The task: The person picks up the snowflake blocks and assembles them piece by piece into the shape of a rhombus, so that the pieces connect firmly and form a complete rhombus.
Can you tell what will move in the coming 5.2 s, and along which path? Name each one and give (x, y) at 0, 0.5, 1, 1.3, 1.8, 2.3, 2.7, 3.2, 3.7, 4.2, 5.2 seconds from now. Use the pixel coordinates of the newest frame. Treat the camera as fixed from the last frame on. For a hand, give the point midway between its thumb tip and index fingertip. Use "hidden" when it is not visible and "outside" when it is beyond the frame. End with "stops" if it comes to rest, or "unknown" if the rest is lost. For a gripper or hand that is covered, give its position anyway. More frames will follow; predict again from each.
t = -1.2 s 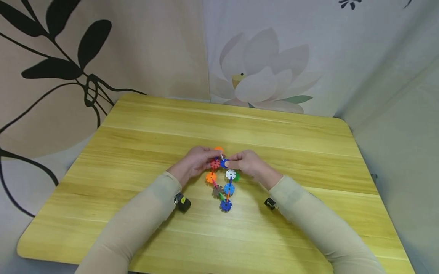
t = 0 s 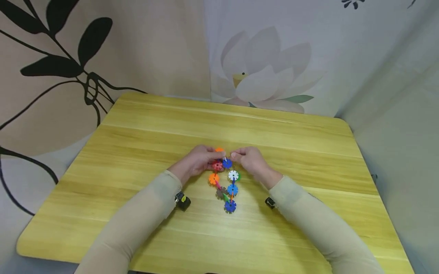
multicolored snowflake block assembly: (224, 180) (222, 179) (229, 172) (231, 169) (228, 171) (228, 171) (230, 169) (230, 169) (230, 170) (230, 173) (223, 172)
green snowflake block: (239, 176) (237, 177) (249, 159) (241, 154) (234, 158) (233, 158) (235, 156) (234, 156) (234, 157) (234, 160) (229, 160)
left hand: (220, 154) (217, 154) (221, 147) (222, 145) (219, 147) (214, 147) (218, 145) (218, 145) (220, 146) (222, 149) (218, 147)
right hand: (227, 155) (229, 175) (245, 159) (238, 156) (232, 160) (231, 159) (233, 158) (232, 158) (232, 159) (232, 160) (230, 166)

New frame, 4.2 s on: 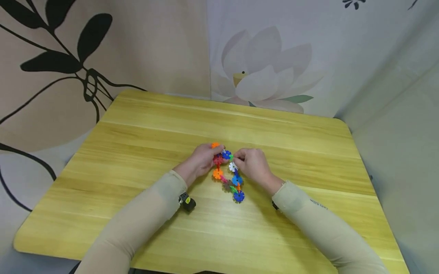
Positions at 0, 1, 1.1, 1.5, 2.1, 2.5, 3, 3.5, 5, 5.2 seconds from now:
multicolored snowflake block assembly: (228, 172) (221, 171) (220, 171) (218, 172) (216, 173) (216, 174) (218, 175) (220, 173) (226, 176) (225, 175)
green snowflake block: (232, 158) (227, 159) (226, 159) (225, 162) (224, 163) (223, 164) (224, 166) (223, 161) (231, 165) (231, 165)
left hand: (220, 148) (216, 146) (218, 147) (220, 153) (220, 155) (220, 156) (222, 159) (215, 145) (221, 154) (221, 154)
right hand: (229, 159) (227, 165) (227, 165) (224, 167) (223, 168) (222, 169) (223, 169) (226, 164) (228, 161) (228, 161)

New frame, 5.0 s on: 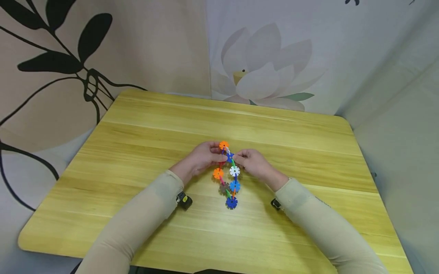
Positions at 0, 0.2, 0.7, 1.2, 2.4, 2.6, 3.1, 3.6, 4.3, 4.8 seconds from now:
multicolored snowflake block assembly: (227, 174) (226, 174) (226, 173) (223, 170) (237, 159) stops
green snowflake block: (233, 164) (232, 164) (232, 163) (230, 160) (240, 148) (242, 148) (244, 148) (245, 150) stops
left hand: (222, 152) (222, 153) (221, 152) (219, 149) (224, 156) (225, 155) (225, 155) (225, 154) (229, 145) (231, 145)
right hand: (229, 160) (229, 160) (230, 160) (227, 169) (240, 153) (240, 154) (242, 154) (243, 157) (247, 146) (244, 145)

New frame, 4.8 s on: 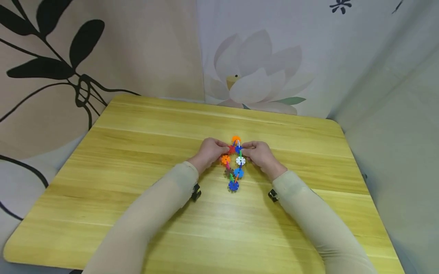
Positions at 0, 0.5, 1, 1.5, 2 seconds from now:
left hand: (225, 149) (225, 150) (224, 148) (216, 159) (221, 170)
right hand: (237, 148) (238, 150) (238, 150) (246, 161) (238, 171)

